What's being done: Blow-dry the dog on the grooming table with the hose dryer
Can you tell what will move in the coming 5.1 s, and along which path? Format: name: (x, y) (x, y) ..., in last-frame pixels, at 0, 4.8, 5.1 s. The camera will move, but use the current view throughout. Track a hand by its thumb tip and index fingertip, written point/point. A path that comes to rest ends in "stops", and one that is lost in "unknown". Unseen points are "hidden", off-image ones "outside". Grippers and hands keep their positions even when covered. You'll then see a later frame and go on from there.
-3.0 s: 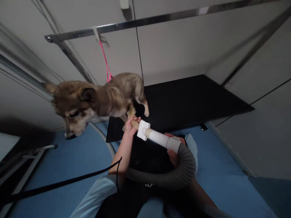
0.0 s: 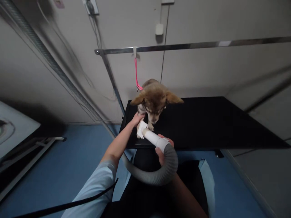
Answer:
white dryer nozzle with grey hose: (158, 142) (197, 136) (196, 141)
tan and brown dog: (151, 103) (181, 112) (182, 110)
left hand: (148, 113)/(144, 115) (174, 140)/(170, 131) (174, 137)/(172, 133)
right hand: (156, 146)/(163, 138) (205, 135)/(203, 135) (206, 141)/(203, 140)

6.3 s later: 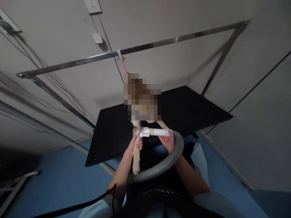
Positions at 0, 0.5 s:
left hand: (136, 134)/(140, 139) (137, 126)/(139, 137)

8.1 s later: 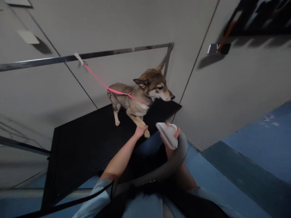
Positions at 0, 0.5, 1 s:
white dryer nozzle with grey hose: (170, 136) (149, 122) (133, 111)

